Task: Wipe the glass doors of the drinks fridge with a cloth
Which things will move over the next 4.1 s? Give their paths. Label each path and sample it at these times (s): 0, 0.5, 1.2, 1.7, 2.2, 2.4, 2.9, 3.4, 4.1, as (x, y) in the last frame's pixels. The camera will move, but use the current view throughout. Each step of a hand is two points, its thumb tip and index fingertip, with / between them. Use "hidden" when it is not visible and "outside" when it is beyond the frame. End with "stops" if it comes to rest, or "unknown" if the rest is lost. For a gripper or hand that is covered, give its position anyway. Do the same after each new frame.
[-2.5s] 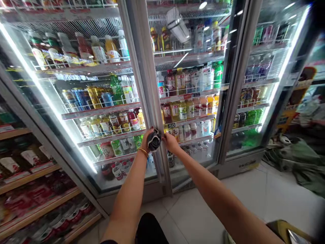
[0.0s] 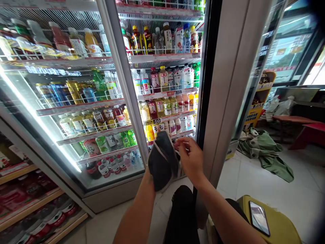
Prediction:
dark grey cloth with light trim: (164, 161) (163, 153) (175, 144) (211, 135) (244, 121) (264, 118) (272, 115) (268, 115) (260, 106)
glass fridge door with metal frame: (234, 95) (234, 95) (230, 96) (257, 93) (265, 74) (273, 70) (273, 80) (284, 71) (284, 73)
left hand: (162, 141)/(168, 143) (147, 127)/(155, 125) (179, 144)/(174, 138) (214, 135)/(207, 131) (249, 122)/(234, 115) (268, 128)/(257, 112) (282, 125)/(275, 110) (277, 125)/(275, 110) (267, 112)/(262, 100)
right hand: (183, 144)/(178, 142) (169, 161)/(169, 159) (208, 150)/(258, 137) (247, 151)/(308, 132) (266, 153)/outside (274, 153)/(318, 135) outside/(304, 146) (299, 128)/(306, 106) (311, 128)/outside

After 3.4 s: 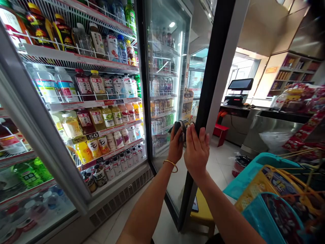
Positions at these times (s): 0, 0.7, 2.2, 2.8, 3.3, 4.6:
dark grey cloth with light trim: (179, 131) (175, 123) (172, 129) (179, 134) (188, 130) (170, 127)
glass fridge door with metal frame: (174, 102) (175, 103) (166, 108) (168, 106) (178, 102) (162, 101)
left hand: (184, 138)/(182, 127) (179, 128)/(176, 118) (177, 136)/(173, 125) (182, 142)/(181, 130) (191, 138)/(191, 127) (174, 134)/(166, 121)
right hand: (189, 142)/(187, 128) (195, 141)/(196, 128) (186, 136)/(187, 120) (191, 136)/(188, 121) (207, 133)/(199, 122) (178, 139)/(172, 128)

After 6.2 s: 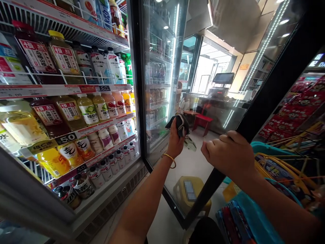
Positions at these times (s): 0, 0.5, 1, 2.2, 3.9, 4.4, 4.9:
dark grey cloth with light trim: (179, 125) (202, 126) (196, 132) (179, 129) (172, 118) (169, 128) (160, 114)
glass fridge door with metal frame: (196, 88) (200, 88) (199, 85) (193, 89) (186, 90) stops
left hand: (185, 133)/(175, 119) (206, 137)/(203, 119) (202, 143)/(200, 126) (182, 137)/(179, 122) (175, 125)/(169, 111) (173, 133)/(166, 120) (166, 119)/(158, 108)
right hand: (204, 142)/(218, 155) (210, 137)/(219, 148) (212, 133)/(217, 142) (201, 133)/(201, 118) (187, 132)/(187, 121) stops

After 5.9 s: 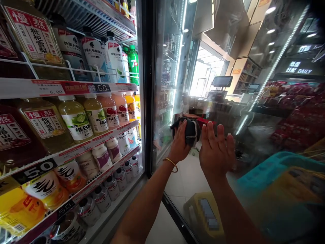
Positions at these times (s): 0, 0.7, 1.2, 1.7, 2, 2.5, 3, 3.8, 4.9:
dark grey cloth with light trim: (188, 130) (182, 130) (167, 125) (166, 117) (165, 129) (157, 116) (165, 119) (159, 117) hidden
glass fridge door with metal frame: (221, 95) (206, 98) (205, 98) (205, 98) (203, 101) (202, 102) (202, 100) (203, 100) (214, 95)
left hand: (193, 139)/(185, 121) (186, 139)/(179, 122) (173, 131)/(164, 119) (172, 122)/(163, 110) (172, 133)/(162, 122) (162, 119)/(154, 111) (170, 123)/(163, 112) (166, 120)/(157, 111) unknown
right hand: (205, 141)/(203, 127) (195, 137)/(193, 123) (197, 135)/(195, 122) (194, 135)/(192, 123) (192, 135)/(189, 123) (189, 132)/(182, 121) (183, 130)/(178, 119) (180, 128)/(175, 117) (199, 136)/(196, 123)

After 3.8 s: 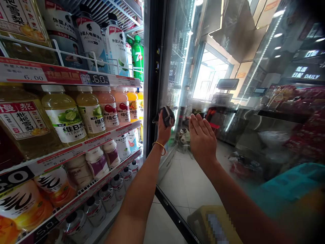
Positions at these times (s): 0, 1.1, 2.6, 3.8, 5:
dark grey cloth with light trim: (166, 117) hidden (235, 148) (300, 134) outside
glass fridge door with metal frame: (229, 95) (248, 88) (315, 71) outside outside
right hand: (194, 131)/(189, 117) (221, 143)/(220, 125) (322, 178)/outside outside unknown

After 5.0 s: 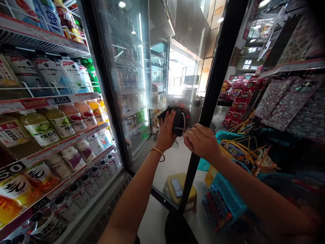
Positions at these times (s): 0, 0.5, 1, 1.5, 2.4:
dark grey cloth with light trim: (175, 121) (178, 122) (187, 111) (183, 116) (181, 92)
left hand: (178, 130)/(175, 113) (181, 130)/(180, 114) (188, 118)/(195, 105) (188, 122)/(191, 109) (184, 102)/(186, 83)
right hand: (184, 137)/(188, 139) (189, 131)/(194, 136) (192, 125)/(195, 130) (191, 124)/(194, 128) (190, 102)/(191, 103)

